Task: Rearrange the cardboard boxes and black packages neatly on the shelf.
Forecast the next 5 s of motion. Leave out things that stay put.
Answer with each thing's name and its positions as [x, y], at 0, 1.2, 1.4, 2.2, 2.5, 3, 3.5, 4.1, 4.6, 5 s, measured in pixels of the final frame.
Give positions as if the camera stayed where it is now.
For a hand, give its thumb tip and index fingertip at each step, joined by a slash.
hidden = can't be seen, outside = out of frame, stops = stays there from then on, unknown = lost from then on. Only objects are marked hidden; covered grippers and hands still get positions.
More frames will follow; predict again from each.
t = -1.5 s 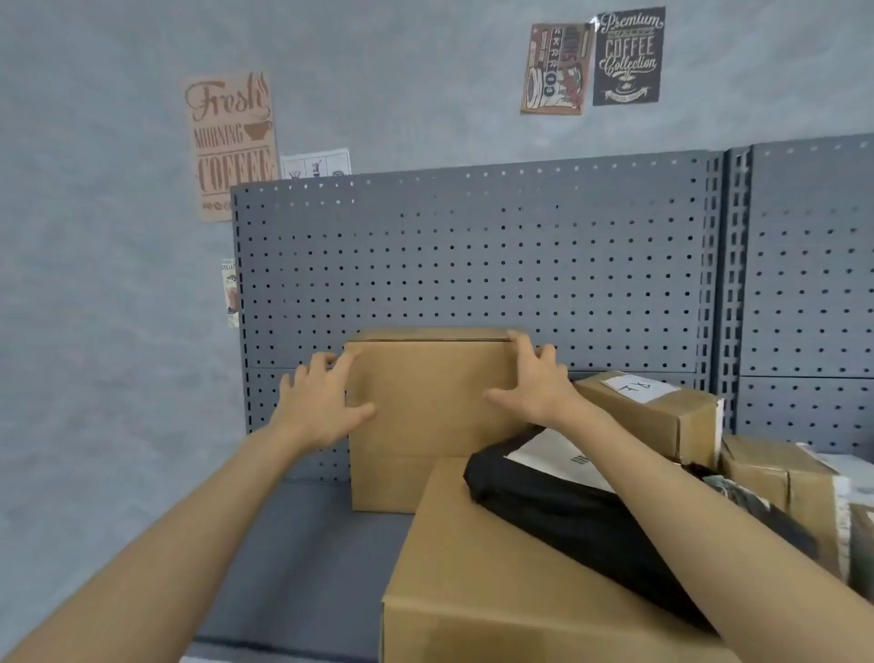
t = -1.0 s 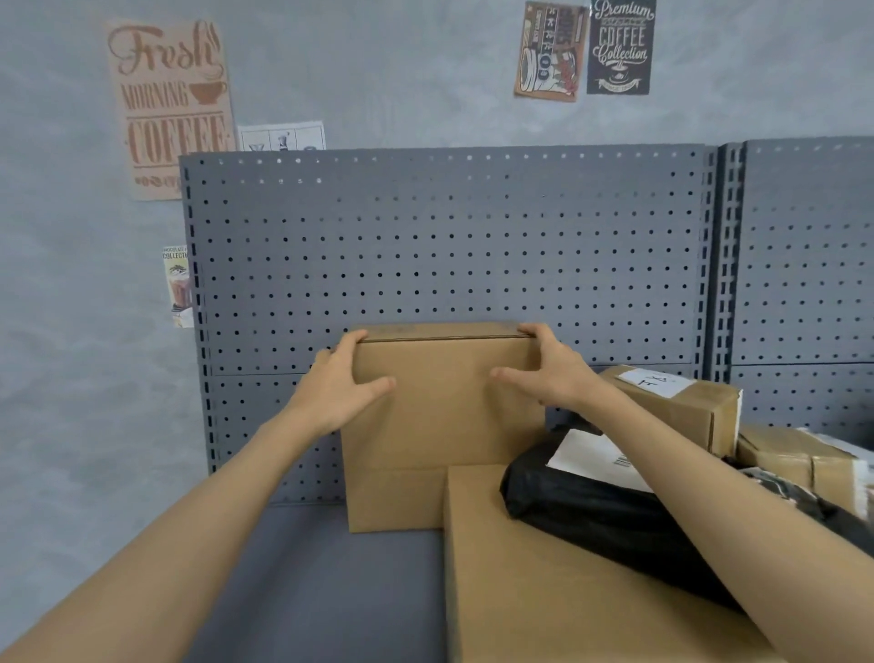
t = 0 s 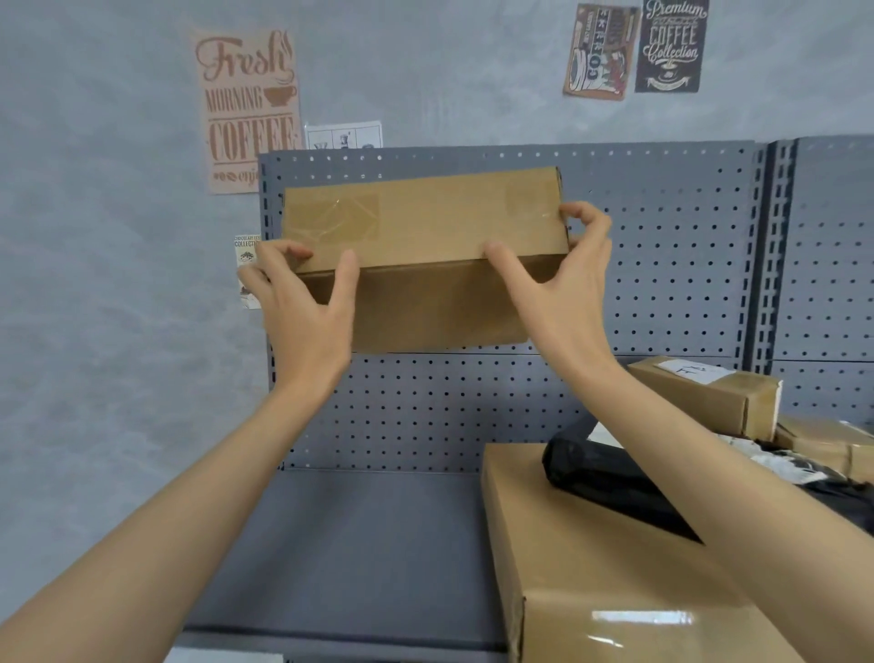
flat cardboard box with centered label: [426, 260] [450, 346] [448, 338] [295, 427] [283, 463] [271, 501] [276, 515] stops
black plastic package with white label: [683, 485] [683, 485] [683, 485] [683, 485] [683, 485] [683, 485] [683, 485] [701, 492] [696, 497] [728, 517]
left hand: [350, 253]/[310, 253] [332, 382]/[345, 330] [332, 385]/[337, 327] [249, 424]/[221, 371] [237, 467]/[225, 413] [246, 465]/[233, 430] [465, 435]/[426, 361] [743, 517]/[613, 436] [756, 497]/[610, 441] [713, 486]/[600, 439]
right hand: [490, 242]/[556, 201] [548, 366]/[551, 303] [549, 371]/[556, 300] [345, 438]/[409, 372] [326, 474]/[396, 400] [335, 470]/[379, 443] [516, 386]/[536, 348] [783, 484]/[781, 445] [750, 482]/[773, 441] [723, 500]/[745, 503]

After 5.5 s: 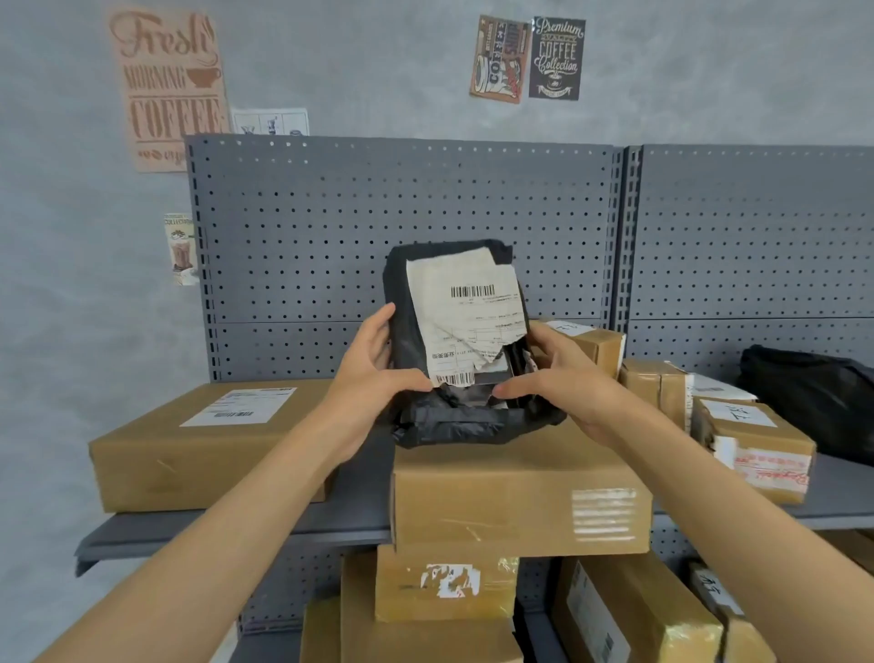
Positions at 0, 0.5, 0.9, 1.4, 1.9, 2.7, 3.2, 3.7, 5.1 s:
black plastic package with white label: [460, 342] [321, 327] [256, 373] [257, 381] stops
large cardboard box with corner label: [519, 485] [519, 485] [519, 485] [519, 485] [519, 485] [521, 467] [518, 458] [468, 361] [453, 326]
left hand: [427, 388]/[397, 306] [298, 380]/[278, 292] [233, 375]/[241, 333] [240, 385]/[255, 357] [304, 342]/[300, 296] [377, 438]/[399, 394] [385, 392]/[396, 377] [426, 385]/[375, 365] [381, 355]/[341, 296]
right hand: [491, 395]/[487, 330] [368, 384]/[372, 319] [299, 380]/[312, 353] [302, 390]/[317, 366] [400, 357]/[415, 350] [423, 554]/[383, 439] [420, 508]/[385, 411] [516, 284]/[595, 251] [547, 363]/[551, 351]

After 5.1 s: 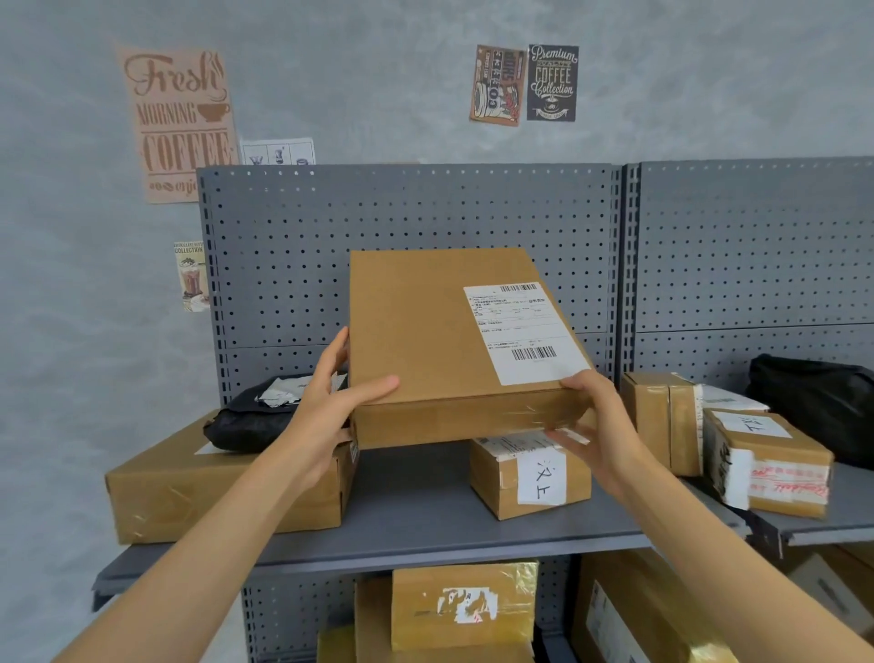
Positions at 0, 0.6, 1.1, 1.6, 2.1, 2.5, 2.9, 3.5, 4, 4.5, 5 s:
large cardboard box with corner label: [464, 346] [378, 377] [389, 378] [426, 375] [445, 377] [489, 415] [461, 423] [448, 458] stops
small cardboard box with shipping label: [529, 473] [529, 473] [520, 471] [561, 471] [595, 443] [657, 412] [610, 424] [584, 445] [578, 451] [583, 376] [625, 368]
left hand: [398, 379]/[355, 321] [284, 363]/[273, 347] [290, 367]/[283, 344] [332, 363]/[317, 338] [347, 363]/[332, 343] [405, 396]/[391, 380] [377, 405]/[363, 397] [362, 425]/[361, 419] [452, 483]/[442, 426] [508, 457]/[474, 390] [627, 437]/[574, 362]
right hand: [560, 381]/[562, 368] [450, 421]/[483, 381] [498, 476]/[529, 426] [511, 455]/[573, 431] [563, 426]/[605, 413] [634, 410]/[668, 391] [590, 436]/[621, 396] [566, 462]/[598, 420] [558, 461]/[588, 422] [558, 424]/[610, 357] [616, 441]/[642, 366]

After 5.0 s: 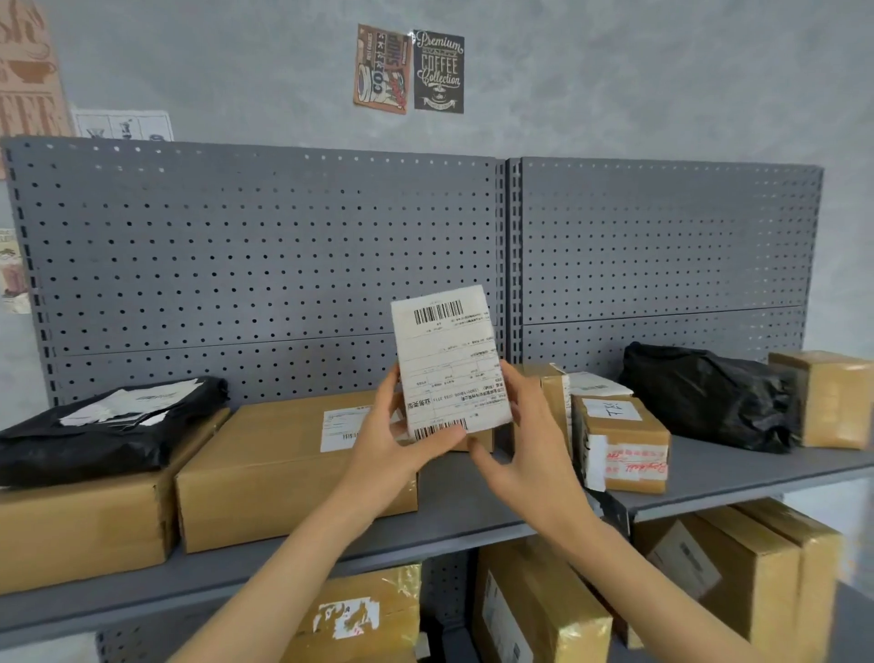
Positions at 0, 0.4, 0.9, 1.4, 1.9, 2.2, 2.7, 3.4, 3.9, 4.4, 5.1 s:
small cardboard box with shipping label: [451, 365] [451, 373] [373, 373] [391, 374] stops
small cardboard box with handwritten note: [407, 401] [407, 401] [407, 401] [443, 396] [480, 305] [536, 308] [498, 296] [309, 332] [308, 385] stops
small taped cardboard box with barcode label: [546, 399] [546, 399] [546, 399] [546, 399] [546, 399] [546, 399] [546, 399] [546, 399] [546, 399] [546, 399] [512, 359]
left hand: [466, 436]/[424, 359] [449, 426]/[416, 355] [364, 381]/[350, 356] [394, 364]/[357, 299] [475, 341]/[410, 278] [498, 367]/[449, 290] [476, 356]/[411, 281] [315, 388]/[255, 342] [310, 407]/[274, 375] [356, 363]/[260, 294] [543, 381]/[469, 345]
right hand: [466, 439]/[491, 360] [462, 425]/[477, 369] [394, 388]/[399, 361] [459, 418]/[464, 373] [483, 363]/[507, 295] [514, 363]/[536, 298] [468, 347]/[522, 277] [322, 368]/[327, 320] [336, 392]/[334, 386] [466, 345]/[480, 328] [503, 391]/[516, 315]

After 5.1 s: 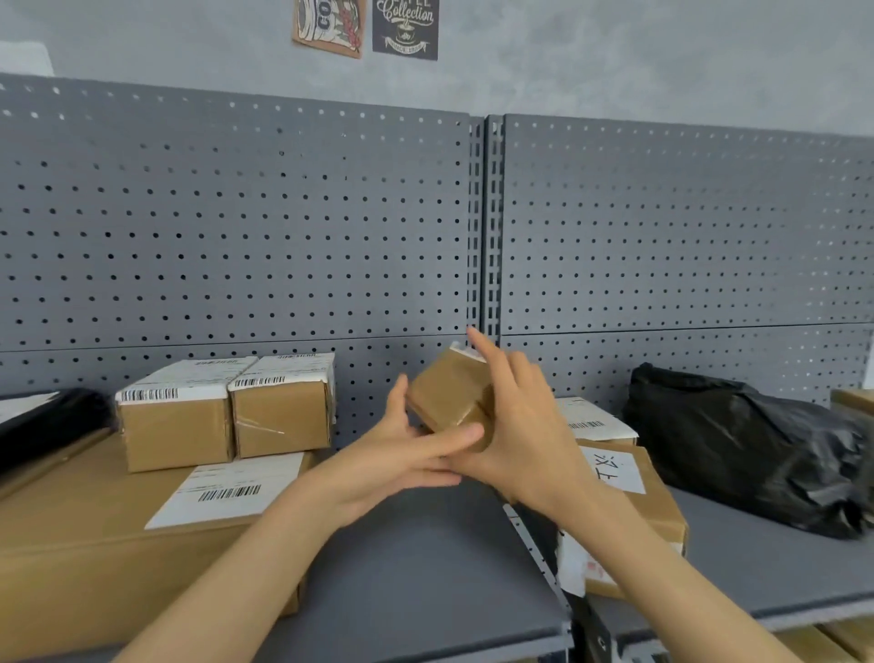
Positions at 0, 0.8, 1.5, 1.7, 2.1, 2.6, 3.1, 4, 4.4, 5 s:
small taped cardboard box with barcode label: [455, 394] [445, 399] [380, 462] [376, 461] stops
small cardboard box with red-printed white tape: [625, 517] [625, 517] [625, 517] [625, 517] [625, 517] [607, 516] [534, 424] [509, 422] [508, 403] [509, 407]
left hand: [486, 439]/[408, 365] [470, 460]/[393, 399] [383, 484]/[345, 472] [391, 482]/[376, 469] [448, 445]/[405, 403] [651, 550]/[595, 451] [549, 476]/[501, 377] [515, 479]/[485, 402] [534, 483]/[461, 370] [490, 397]/[490, 388]
right hand: [435, 443]/[465, 328] [449, 439]/[474, 374] [412, 485]/[413, 440] [411, 479]/[410, 437] [443, 450]/[440, 400] [611, 515]/[616, 443] [553, 459]/[567, 371] [503, 454]/[541, 390] [508, 455]/[543, 381] [549, 413]/[535, 359]

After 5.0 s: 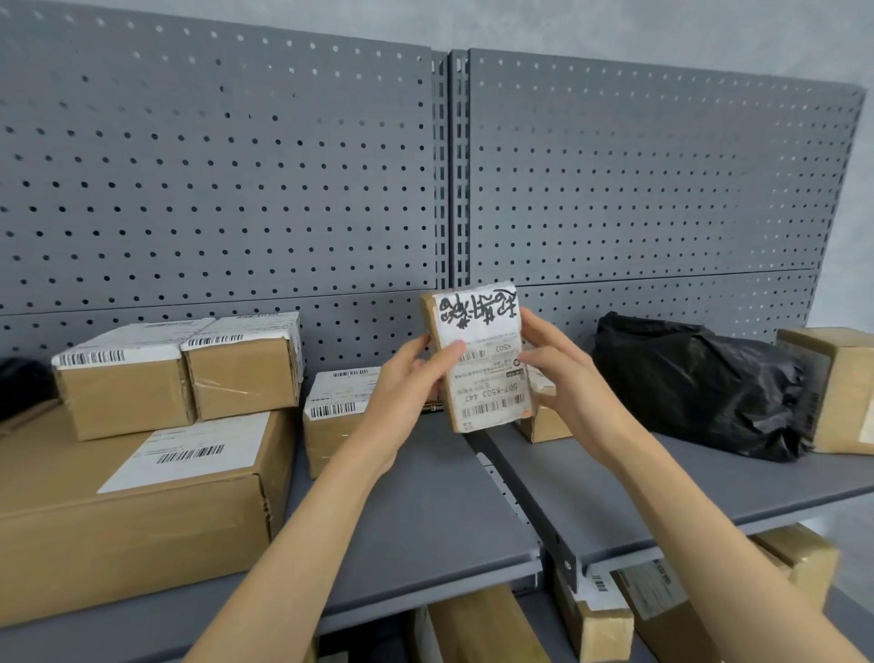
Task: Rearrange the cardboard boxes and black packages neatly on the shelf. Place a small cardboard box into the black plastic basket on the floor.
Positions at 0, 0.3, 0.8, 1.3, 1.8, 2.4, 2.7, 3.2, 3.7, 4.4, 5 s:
small cardboard box with red-printed white tape: [479, 357] [477, 371] [525, 341] outside hidden hidden hidden hidden hidden hidden hidden
left hand: [459, 345]/[459, 337] [466, 396]/[439, 339] [510, 413]/[494, 288] outside unknown
right hand: [518, 358]/[504, 306] [506, 384]/[500, 323] [540, 369]/[596, 299] outside unknown

